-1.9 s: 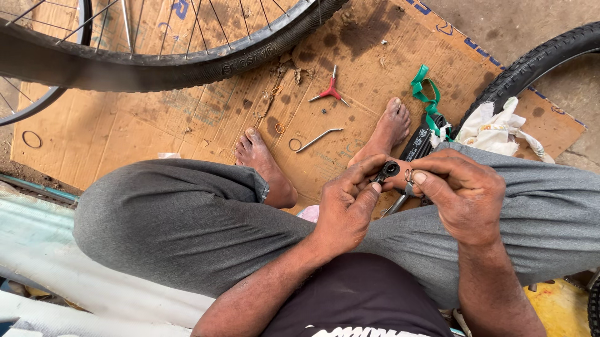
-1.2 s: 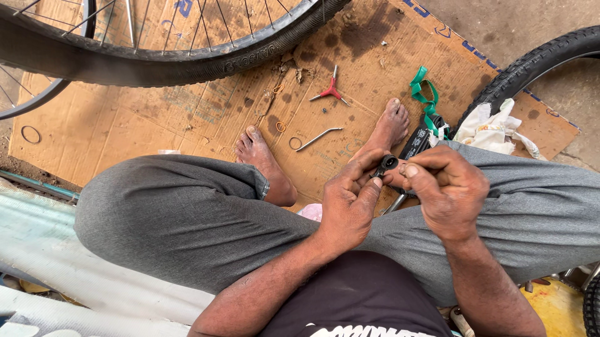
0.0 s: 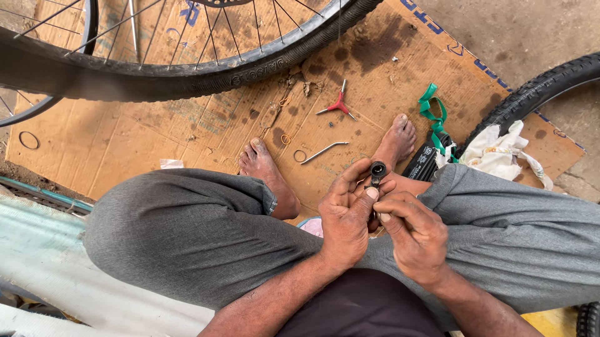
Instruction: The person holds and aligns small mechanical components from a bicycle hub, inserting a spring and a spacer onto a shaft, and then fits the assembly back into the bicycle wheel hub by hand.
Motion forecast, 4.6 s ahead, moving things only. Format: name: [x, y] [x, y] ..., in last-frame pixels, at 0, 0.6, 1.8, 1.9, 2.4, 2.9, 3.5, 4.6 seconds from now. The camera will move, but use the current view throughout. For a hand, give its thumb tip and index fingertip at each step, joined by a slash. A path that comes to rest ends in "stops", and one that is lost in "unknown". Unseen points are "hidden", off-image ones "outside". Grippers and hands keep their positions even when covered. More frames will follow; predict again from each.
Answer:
black metal lever piece with round head: [376, 178] [375, 179] [364, 185] [369, 187] [379, 185] [394, 188] stops
small metal coil spring: hidden hidden [364, 247] [368, 248] [392, 234] [412, 193] stops
black ring-shaped spacer cap: [378, 168] [376, 171] [364, 175] [370, 178] [382, 177] [400, 183] [400, 183] [404, 186]
left hand: [372, 190]/[367, 162] [372, 193]/[368, 164] [362, 197]/[355, 169] [364, 196]/[359, 168] [375, 196]/[371, 167] [387, 204]/[390, 172] [388, 203]/[392, 173] [391, 204]/[398, 176]
right hand: [380, 214]/[377, 206] [366, 228]/[373, 215] [368, 256]/[367, 238] [371, 256]/[367, 240] [392, 236]/[392, 219] [409, 198]/[420, 182] [403, 200]/[415, 181] [408, 200]/[416, 181]

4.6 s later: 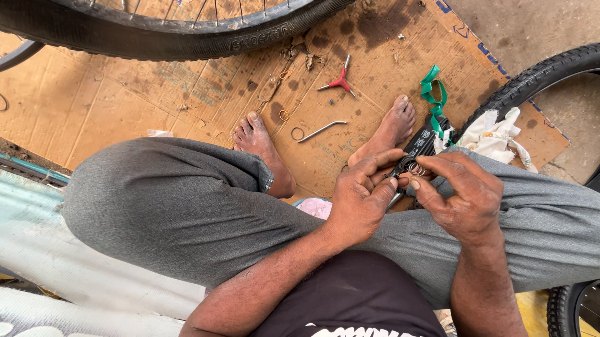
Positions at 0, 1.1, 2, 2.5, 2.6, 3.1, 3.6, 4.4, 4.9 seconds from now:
small metal coil spring: [414, 168] [408, 167] [412, 168] [408, 168] [406, 167] [405, 169] [403, 169] [399, 168] [398, 167]
right hand: [411, 177]/[423, 156] [412, 177]/[418, 159] [406, 177]/[417, 164] [403, 178]/[415, 160] [402, 178]/[416, 159] [404, 179]/[415, 161] [403, 176]/[409, 163] stops

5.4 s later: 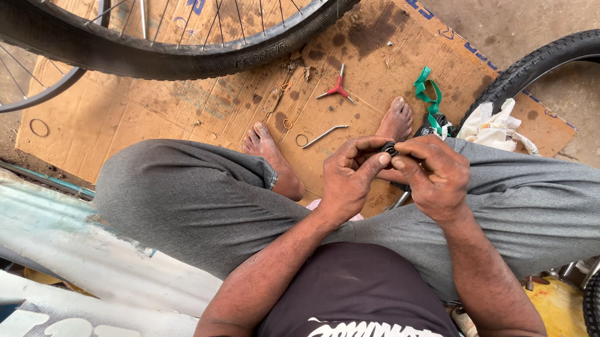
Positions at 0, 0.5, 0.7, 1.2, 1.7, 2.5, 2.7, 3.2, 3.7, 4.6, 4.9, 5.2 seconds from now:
black metal lever piece with round head: [386, 151] [385, 158] [385, 160] [386, 154] [385, 158] [380, 149] [378, 147] [363, 144] [367, 162] stops
left hand: [386, 158]/[385, 141] [380, 158]/[383, 149] [376, 156]/[382, 150] [382, 159]/[378, 151] [387, 176]/[389, 145] [385, 159]/[379, 144] [384, 153]/[379, 137] [371, 148]/[366, 131] [392, 159]/[385, 145] [390, 163]/[390, 144] [393, 166]/[392, 137] [391, 163]/[399, 140]
right hand: [395, 158]/[401, 146] [396, 166]/[404, 153] [394, 170]/[404, 154] [395, 166]/[396, 144] [403, 155]/[402, 142] [397, 145]/[398, 140] [394, 148]/[397, 136] [395, 148]/[392, 144] [412, 142]/[403, 136] [402, 150]/[396, 144] stops

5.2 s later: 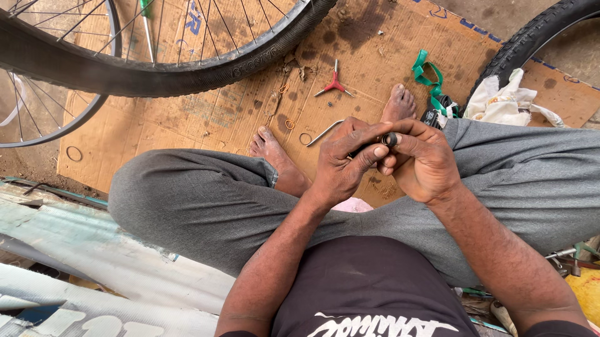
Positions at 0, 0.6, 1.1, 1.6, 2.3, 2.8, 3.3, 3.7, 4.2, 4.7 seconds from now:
black metal lever piece with round head: [357, 151] [361, 149] [362, 147] [357, 145] [358, 137] [359, 132] [345, 148] [347, 153] [349, 154] [353, 155]
left hand: [381, 149]/[386, 126] [388, 148]/[383, 125] [384, 148]/[382, 123] [383, 151]/[382, 125] [386, 152]/[391, 128] [387, 152]/[395, 129] [370, 142]/[369, 133] [379, 151]/[374, 134] [382, 152]/[379, 137] [384, 159]/[381, 140]
right hand: [400, 135]/[390, 130] [404, 140]/[396, 130] [397, 136]/[393, 129] [401, 135]/[392, 129] [404, 134]/[381, 126] [406, 136]/[381, 127] [386, 146]/[382, 130] [381, 146]/[385, 131] [385, 148]/[394, 126] [396, 145]/[400, 131]

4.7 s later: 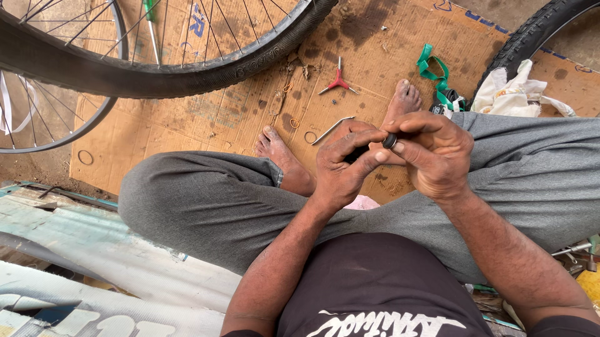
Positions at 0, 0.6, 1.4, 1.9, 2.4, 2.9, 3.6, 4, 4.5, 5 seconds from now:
black metal lever piece with round head: [356, 154] [353, 154] [361, 150] [358, 158] [337, 140] [362, 149] stops
small metal coil spring: hidden [386, 145] [388, 147] [389, 148] [401, 129] [392, 136] [391, 137] [392, 136] [393, 139] [389, 134]
black ring-shaped spacer cap: [390, 140] [390, 146] [392, 145] [393, 148] [404, 130] [396, 136] [394, 137] [395, 136] [399, 138] [394, 133]
left hand: [387, 156]/[384, 138] [386, 157]/[378, 136] [389, 156]/[387, 145] [393, 162]/[386, 139] [347, 132]/[338, 118] [387, 149]/[384, 130] [384, 148]/[386, 133] [388, 146]/[386, 130] [394, 150]/[391, 128] [390, 147]/[381, 125]
right hand: [399, 142]/[403, 128] [395, 145]/[394, 136] [397, 139]/[410, 131] [398, 145]/[411, 135] [410, 127]/[408, 119] [407, 132]/[400, 127] [405, 133]/[395, 127] [405, 133]/[393, 127] [413, 136]/[402, 127] [410, 132]/[403, 128]

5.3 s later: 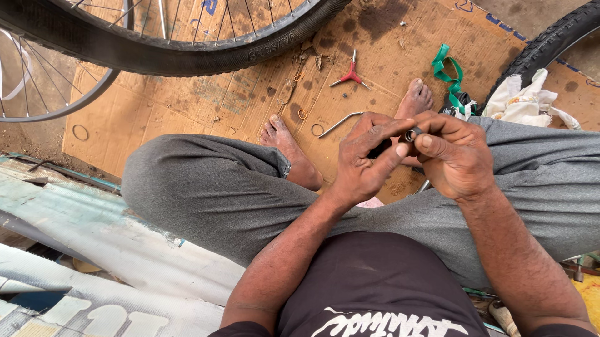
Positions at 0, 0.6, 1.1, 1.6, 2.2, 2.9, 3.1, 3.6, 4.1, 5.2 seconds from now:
black metal lever piece with round head: [379, 148] [374, 144] [367, 141] [379, 127] [402, 137] [412, 138] [410, 137] [412, 137] [409, 138] [401, 130]
small metal coil spring: [409, 136] [411, 133] [419, 131] [415, 130] [408, 130] [420, 135] [423, 136] [420, 133] hidden hidden
black ring-shaped spacer cap: [412, 134] [414, 131] [421, 129] [424, 127] [413, 130] [431, 135] [426, 135] [424, 133] [418, 132] [408, 130]
left hand: [405, 149]/[406, 125] [401, 140]/[407, 122] [373, 132]/[367, 114] [378, 140]/[385, 117] [404, 154]/[406, 115] [405, 149]/[417, 120] [406, 155]/[414, 121] [410, 155]/[412, 118] [410, 153]/[411, 117] [402, 143]/[402, 119]
right hand: [428, 137]/[413, 130] [435, 131]/[414, 122] [441, 130]/[427, 110] [426, 138]/[428, 123] [412, 139]/[422, 122] [429, 145]/[443, 128] [422, 142]/[436, 124] [419, 144]/[435, 120] [411, 146]/[431, 123] [409, 138]/[425, 116]

